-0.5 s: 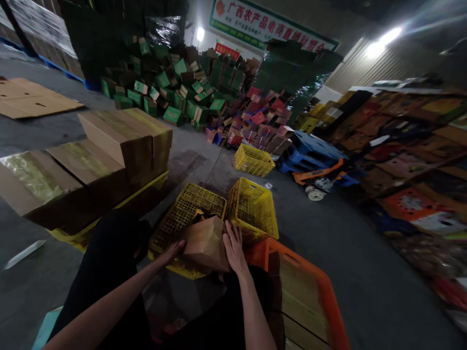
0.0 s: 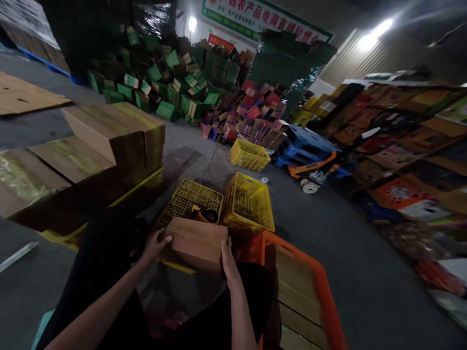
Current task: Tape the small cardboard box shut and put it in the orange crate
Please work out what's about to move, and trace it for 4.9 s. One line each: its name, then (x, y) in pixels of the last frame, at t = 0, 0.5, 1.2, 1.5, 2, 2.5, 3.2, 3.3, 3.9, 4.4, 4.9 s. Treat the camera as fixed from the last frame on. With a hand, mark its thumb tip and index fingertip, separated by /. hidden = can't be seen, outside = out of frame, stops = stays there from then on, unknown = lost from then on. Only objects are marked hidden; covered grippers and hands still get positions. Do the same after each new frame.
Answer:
small cardboard box: (196, 244) (188, 238) (187, 236) (187, 236) (188, 237) (189, 236) (189, 239) stops
right hand: (224, 244)/(227, 235) (214, 237)/(214, 234) (198, 244)/(206, 234) (187, 246)/(197, 234) (169, 239)/(174, 225) (161, 233)/(162, 218) (160, 245)/(159, 228) (161, 246)/(161, 230) (182, 250)/(185, 235) (209, 246)/(215, 237) (218, 240)/(217, 237)

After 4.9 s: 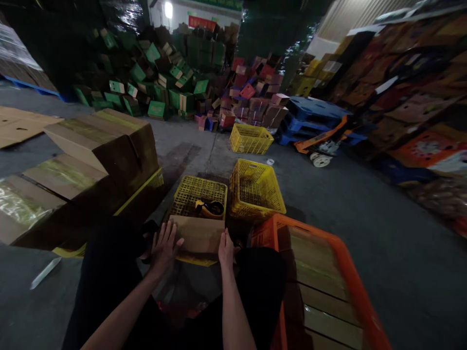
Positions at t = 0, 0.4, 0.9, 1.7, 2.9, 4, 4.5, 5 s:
left hand: (182, 238)/(176, 224) (206, 250)/(204, 232) (214, 245)/(220, 231) (183, 239)/(185, 227) (179, 238)/(177, 223) (175, 234)/(175, 220) stops
right hand: (224, 232)/(225, 229) (225, 232)/(222, 229) (221, 232)/(219, 230) (223, 231)/(222, 230) (223, 228)/(220, 231) (183, 237)/(182, 224) (183, 234)/(182, 223) (187, 238)/(192, 224)

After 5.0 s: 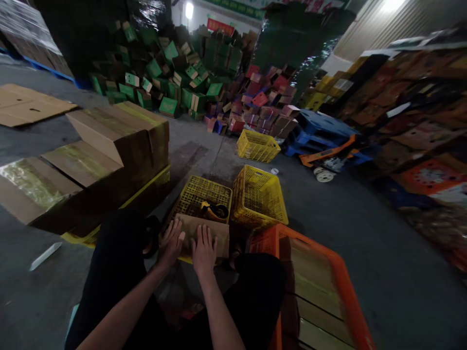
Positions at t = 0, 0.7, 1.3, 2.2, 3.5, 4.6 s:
left hand: (182, 234)/(182, 221) (185, 236)/(183, 222) (218, 250)/(221, 237) (215, 250)/(220, 236) (184, 237)/(178, 222) (177, 230)/(178, 221)
right hand: (194, 239)/(199, 226) (223, 235)/(230, 232) (230, 236)/(224, 237) (229, 235)/(225, 236) (222, 251)/(228, 242) (191, 248)/(202, 235)

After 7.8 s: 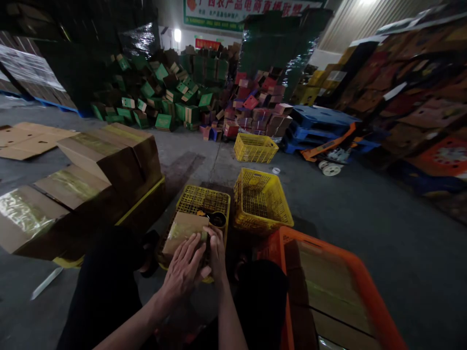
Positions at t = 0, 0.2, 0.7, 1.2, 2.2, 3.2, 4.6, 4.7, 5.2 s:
left hand: (206, 265)/(207, 243) (206, 265)/(206, 243) (208, 264)/(207, 240) (201, 260)/(201, 234) (182, 252)/(184, 223) (172, 243)/(181, 227) (170, 237)/(180, 226) stops
right hand: (215, 237)/(204, 229) (215, 236)/(205, 226) (203, 228)/(207, 210) (203, 228)/(202, 216) (203, 227)/(203, 216) (191, 234)/(210, 212) (205, 241)/(208, 222) (204, 244)/(208, 222) (205, 233)/(212, 218)

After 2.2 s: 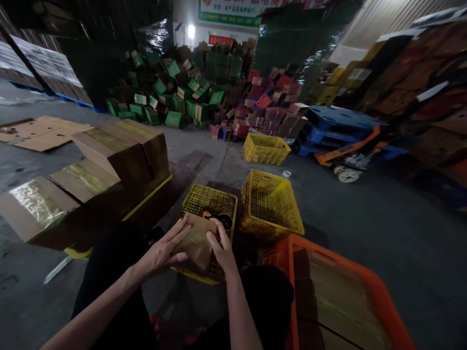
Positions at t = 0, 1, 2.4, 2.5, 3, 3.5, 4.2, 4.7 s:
small cardboard box: (196, 242) (193, 240) (192, 242) (191, 242) (193, 242) (193, 241) (191, 238) (207, 249)
left hand: (187, 256)/(190, 226) (177, 245)/(187, 230) (176, 240)/(186, 228) (175, 239)/(186, 229) (177, 239)/(188, 229) (178, 240)/(182, 223) (169, 240)/(176, 221) (181, 250)/(189, 244)
right hand: (210, 232)/(210, 219) (197, 237)/(217, 215) (211, 247)/(215, 226) (210, 250)/(215, 227) (211, 237)/(219, 221) (213, 228)/(213, 219) (175, 235)/(176, 217) (216, 249)/(217, 229)

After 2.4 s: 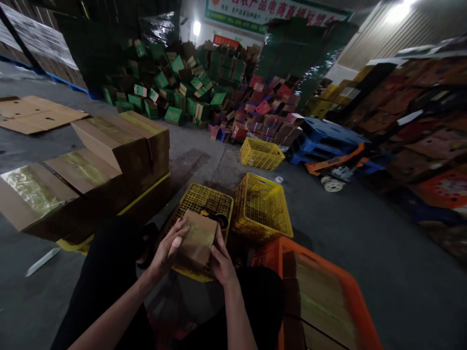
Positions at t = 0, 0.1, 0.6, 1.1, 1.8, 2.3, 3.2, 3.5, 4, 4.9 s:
small cardboard box: (196, 240) (194, 240) (196, 240) (196, 239) (195, 236) (208, 247) (190, 246) (193, 245) (191, 242) (190, 243)
left hand: (180, 237)/(189, 226) (180, 236)/(189, 226) (181, 236)/(191, 227) (182, 238)/(186, 221) (174, 237)/(180, 219) (181, 247)/(188, 241) (158, 237)/(163, 233) (161, 240)/(165, 231) (155, 238)/(161, 231) (151, 238)/(161, 233)
right hand: (214, 245)/(217, 225) (213, 248)/(217, 226) (214, 236)/(220, 221) (216, 227)/(216, 218) (179, 232)/(180, 214) (219, 248)/(220, 229) (219, 253)/(221, 245) (212, 251)/(220, 240) (187, 252)/(203, 238) (163, 257)/(161, 239)

